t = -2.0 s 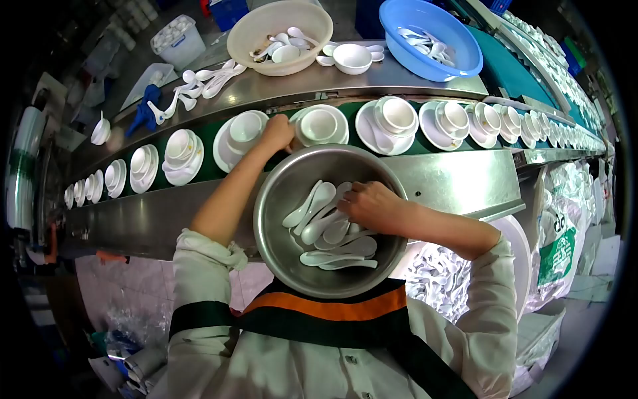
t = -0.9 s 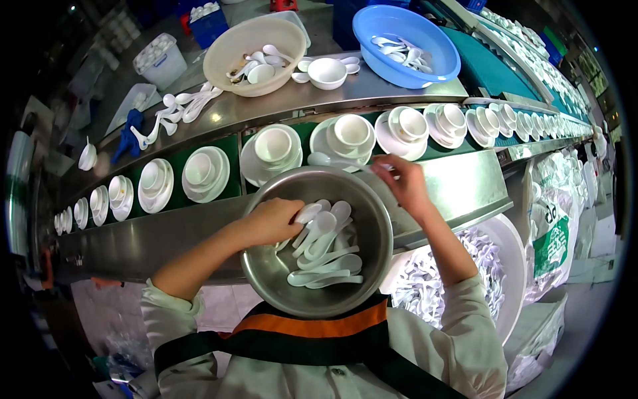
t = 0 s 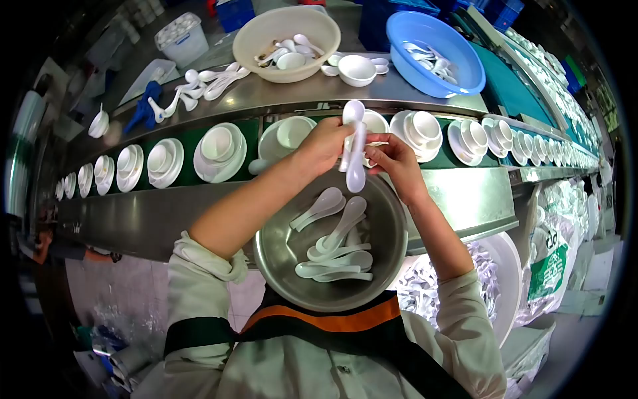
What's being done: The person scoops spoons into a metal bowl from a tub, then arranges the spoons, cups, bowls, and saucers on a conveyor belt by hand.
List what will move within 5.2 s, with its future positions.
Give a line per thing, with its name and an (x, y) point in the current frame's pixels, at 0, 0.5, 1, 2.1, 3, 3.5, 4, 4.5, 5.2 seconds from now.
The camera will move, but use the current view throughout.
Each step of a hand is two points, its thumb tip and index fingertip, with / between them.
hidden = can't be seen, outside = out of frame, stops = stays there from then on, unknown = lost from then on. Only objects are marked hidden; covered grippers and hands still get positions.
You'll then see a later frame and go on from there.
white soup spoon: (351, 125) (203, 148) (195, 164) hidden hidden hidden hidden hidden hidden
white soup spoon: (357, 165) (228, 170) hidden hidden hidden hidden hidden hidden hidden
white soup spoon: hidden hidden hidden hidden (357, 219) (260, 142) hidden hidden hidden
left hand: (360, 122)/(366, 127) (208, 161)/(201, 148) (192, 172)/(192, 155) (235, 150)/(237, 153) (338, 247)/(340, 239) (258, 149)/(253, 147) (327, 233)/(315, 225) (330, 257)/(330, 257) (343, 147)/(337, 148)
right hand: (373, 146)/(368, 138) (340, 201)/(327, 181) (341, 202)/(333, 200) (346, 253)/(316, 233) (415, 178)/(410, 170) (359, 199)/(346, 191) (386, 171)/(396, 169) (326, 219)/(314, 209) (435, 154)/(439, 158)

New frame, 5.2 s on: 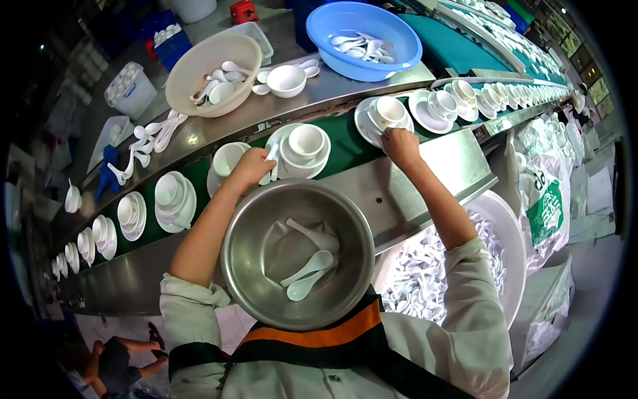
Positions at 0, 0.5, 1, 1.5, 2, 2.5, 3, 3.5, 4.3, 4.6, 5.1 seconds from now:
round metal bowl: (298, 254) (298, 254) (298, 254) (298, 254) (298, 254) (298, 254) (298, 254) (298, 254) (284, 277) (380, 314) (402, 289)
white soup spoon: (270, 165) (236, 157) (396, 109) (394, 119) hidden hidden hidden hidden hidden hidden hidden
white soup spoon: (379, 125) (348, 147) hidden hidden hidden hidden hidden hidden hidden hidden hidden
white soup spoon: (310, 266) (310, 266) (310, 266) (320, 255) (392, 135) (380, 132) (380, 132) hidden hidden hidden hidden
white soup spoon: (306, 285) (306, 285) (306, 285) (312, 238) (321, 173) (373, 195) hidden hidden hidden hidden hidden
white soup spoon: (316, 236) (316, 236) (316, 236) (316, 236) (316, 236) (316, 236) (306, 239) (294, 241) hidden hidden hidden
left hand: (275, 163)/(271, 166) (235, 144)/(236, 148) (364, 153)/(355, 152) (308, 263)/(306, 261) (338, 183)/(339, 180) (375, 210)/(358, 209) (323, 236)/(328, 220) (271, 255)/(270, 252) (209, 256)/(219, 251) (360, 316)/(371, 291) (421, 284)/(435, 267)
right hand: (383, 137)/(389, 140) (404, 119)/(407, 125) (413, 126)/(408, 124) (403, 126)/(407, 113) (419, 139)/(416, 133) (396, 167)/(387, 155) (400, 142)/(400, 138) (264, 159)/(261, 149) (351, 294)/(367, 259) (418, 340)/(423, 326) (381, 315)/(410, 311)

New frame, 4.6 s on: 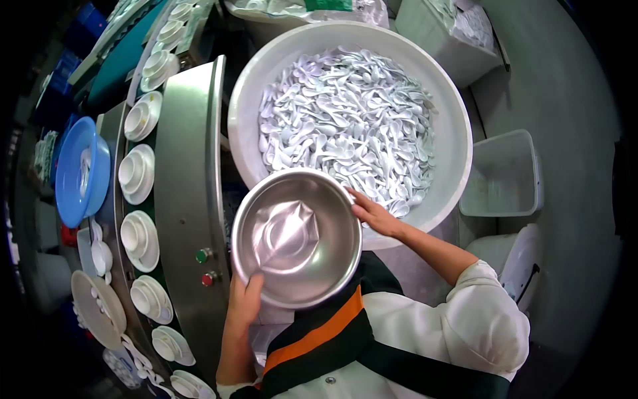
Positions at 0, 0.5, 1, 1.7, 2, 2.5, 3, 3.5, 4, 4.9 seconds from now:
round metal bowl: (297, 237) (320, 182) (319, 186) (332, 183) (255, 377) outside stops
white soup spoon: hidden hidden hidden hidden hidden hidden outside (178, 358) outside hidden
white soup spoon: hidden hidden hidden hidden hidden hidden hidden hidden outside (159, 377)
left hand: (257, 277)/(248, 251) (318, 162)/(308, 140) (295, 177)/(296, 174) (275, 249)/(262, 219) outside outside outside outside outside (189, 382)/(189, 377)
right hand: (351, 208)/(347, 189) (343, 208)/(356, 174) (335, 179)/(322, 170) (391, 19)/(377, 19) (157, 313)/(162, 312) (177, 393)/(172, 384) (180, 391)/(174, 386) (176, 348)/(168, 341) outside (178, 342)/(170, 345)

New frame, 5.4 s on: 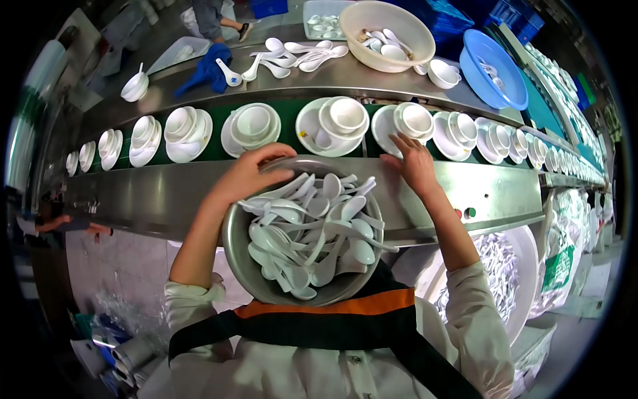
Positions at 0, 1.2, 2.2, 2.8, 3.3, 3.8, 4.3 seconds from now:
round metal bowl: (304, 231) (426, 212) stops
white soup spoon: hidden (322, 154) (375, 117) hidden hidden hidden hidden
white soup spoon: hidden (414, 183) (468, 146) (465, 137) hidden hidden hidden
left hand: (294, 178)/(296, 161) (322, 140)/(325, 139) (376, 103)/(371, 107) (358, 124)/(355, 126) (400, 187)/(400, 174) (392, 160)/(388, 157) (423, 154)/(424, 146)
right hand: (386, 155)/(392, 135) (441, 173)/(446, 167) (496, 161)/(494, 158) (447, 177)/(445, 153) (483, 165)/(480, 157) (461, 205)/(459, 174) (472, 197)/(467, 191)

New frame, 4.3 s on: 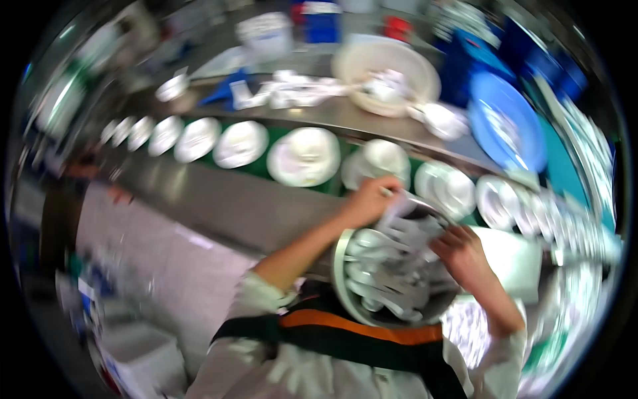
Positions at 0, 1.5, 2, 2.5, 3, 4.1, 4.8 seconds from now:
white soup spoon: hidden hidden hidden (392, 239) (411, 216) (459, 188) (460, 194)
left hand: (398, 200)/(401, 192) (426, 210)/(427, 207) (400, 182)/(400, 181) (388, 236)/(390, 224) (420, 210)/(408, 204) (466, 172)/(461, 176) (460, 183)/(455, 176)
right hand: (444, 255)/(438, 248) (466, 249)/(465, 240) (477, 218)/(481, 218) (450, 243)/(447, 230) (474, 219)/(475, 221) (473, 197)/(460, 194) (475, 218)/(471, 209)

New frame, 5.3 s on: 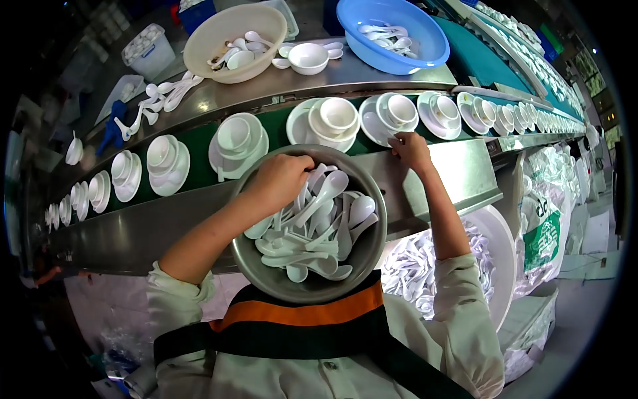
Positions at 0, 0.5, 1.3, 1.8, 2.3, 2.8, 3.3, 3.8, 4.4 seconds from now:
white soup spoon: hidden hidden (339, 143) (362, 126) (318, 137) hidden hidden hidden hidden
white soup spoon: hidden hidden hidden hidden (267, 211) (331, 150) hidden hidden hidden
white soup spoon: hidden hidden hidden hidden hidden hidden hidden (337, 137) (372, 121)
left hand: (309, 175)/(309, 165) (331, 127)/(345, 126) (324, 118)/(327, 117) (317, 237)/(305, 201) (277, 226)/(278, 219) (312, 112)/(333, 128) (286, 212)/(280, 201) (342, 131)/(343, 131) (309, 172)/(305, 172)
right hand: (390, 139)/(393, 144) (345, 168)/(342, 142) (357, 158)/(354, 145) (375, 139)/(379, 130) (343, 194)/(335, 186) (364, 137)/(368, 129) (407, 136)/(407, 141) (353, 165)/(349, 143) (363, 163)/(364, 145)

